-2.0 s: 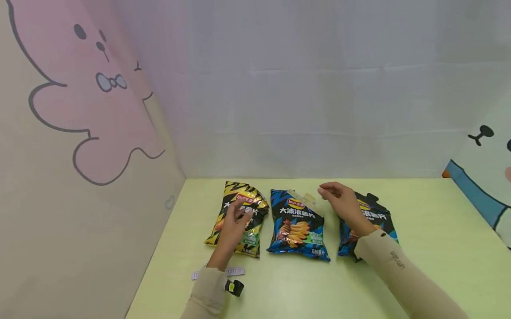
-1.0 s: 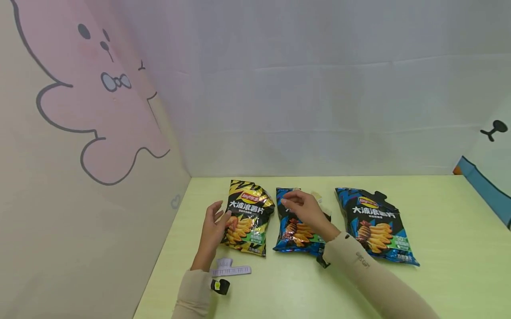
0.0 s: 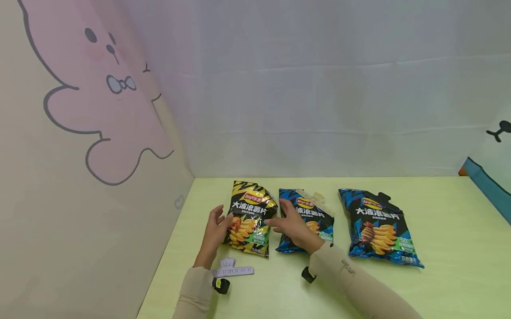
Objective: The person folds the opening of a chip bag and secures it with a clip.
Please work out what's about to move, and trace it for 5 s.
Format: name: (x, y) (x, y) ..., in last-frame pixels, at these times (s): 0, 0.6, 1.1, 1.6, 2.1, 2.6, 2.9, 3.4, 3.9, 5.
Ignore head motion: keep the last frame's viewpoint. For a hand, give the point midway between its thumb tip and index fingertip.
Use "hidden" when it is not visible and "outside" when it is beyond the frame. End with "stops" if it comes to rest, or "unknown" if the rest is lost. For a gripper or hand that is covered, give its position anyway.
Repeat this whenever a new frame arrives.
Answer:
yellow and black chip bag: (250, 219) (250, 219) (250, 218) (250, 219) (249, 217) (248, 218) (248, 215) (253, 209) (258, 206) (275, 211)
left hand: (226, 210) (226, 211) (227, 213) (228, 214) (231, 213) (231, 213) (230, 210) (235, 207) (241, 205) (257, 211)
right hand: (272, 210) (267, 215) (265, 218) (266, 218) (261, 219) (261, 219) (262, 216) (269, 209) (277, 207) (297, 211)

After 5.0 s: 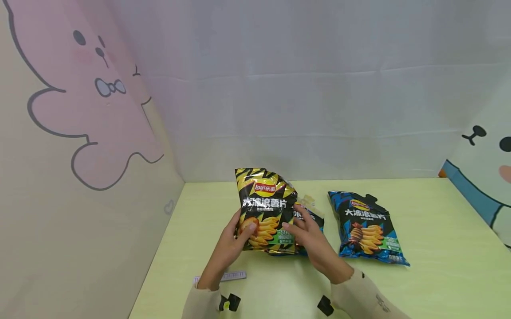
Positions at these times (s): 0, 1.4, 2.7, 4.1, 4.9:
yellow and black chip bag: (267, 213) (286, 228) (298, 251) (300, 259) (298, 262)
left hand: (249, 214) (267, 227) (279, 245) (281, 248) (277, 239)
right hand: (289, 213) (311, 230) (323, 247) (315, 253) (323, 238)

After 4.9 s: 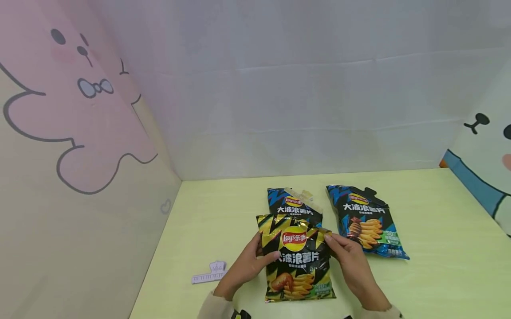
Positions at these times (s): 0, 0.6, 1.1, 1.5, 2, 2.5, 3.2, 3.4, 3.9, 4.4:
left hand: (275, 237) (285, 209) (300, 225) (299, 226) (297, 226) (298, 227) (302, 228) (303, 229) (297, 229) (294, 222)
right hand: (321, 235) (320, 236) (320, 235) (320, 236) (320, 237) (318, 236) (312, 237) stops

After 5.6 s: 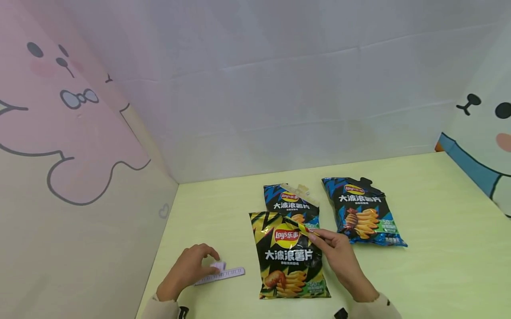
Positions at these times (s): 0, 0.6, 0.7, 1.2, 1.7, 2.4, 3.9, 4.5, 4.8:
long lavender bag clip: (219, 274) (218, 276) (218, 275) (221, 263) (218, 238) (212, 218) (269, 216) (286, 221) (290, 222)
left hand: (218, 267) (213, 272) (213, 273) (214, 260) (215, 237) (209, 218) (264, 210) (278, 213) (284, 215)

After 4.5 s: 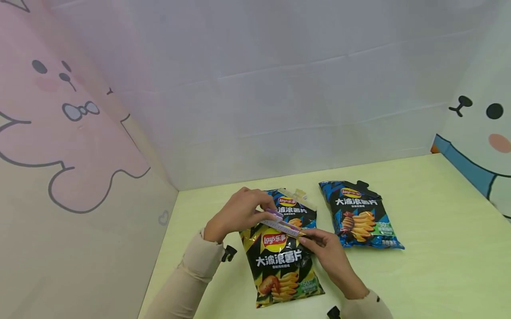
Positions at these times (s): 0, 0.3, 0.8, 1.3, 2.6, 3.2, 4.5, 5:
yellow and black chip bag: (280, 261) (279, 260) (279, 260) (279, 260) (279, 265) (272, 264) (241, 234) (233, 223)
long lavender bag clip: (279, 223) (282, 226) (285, 226) (286, 226) (281, 226) (274, 223) (245, 197) (239, 189)
left hand: (274, 216) (280, 219) (283, 220) (284, 221) (252, 207) (233, 238) (227, 246) (218, 236)
right hand: (298, 235) (301, 236) (306, 236) (306, 236) (288, 258) (283, 255) (252, 228) (243, 218)

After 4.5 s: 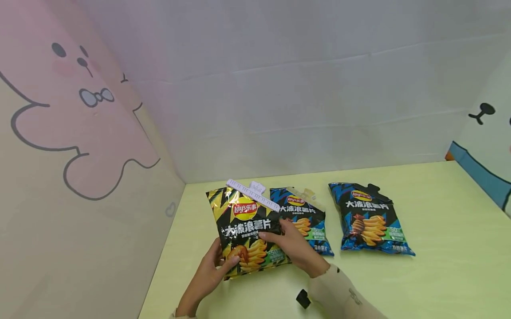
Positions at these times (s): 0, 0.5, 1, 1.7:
yellow and black chip bag: (249, 230) (241, 219) (236, 214) (234, 216)
long lavender bag clip: (254, 193) (249, 185) (244, 182) (242, 187)
left hand: (234, 242) (225, 231) (218, 225) (214, 225)
right hand: (261, 225) (251, 215) (246, 214) (243, 212)

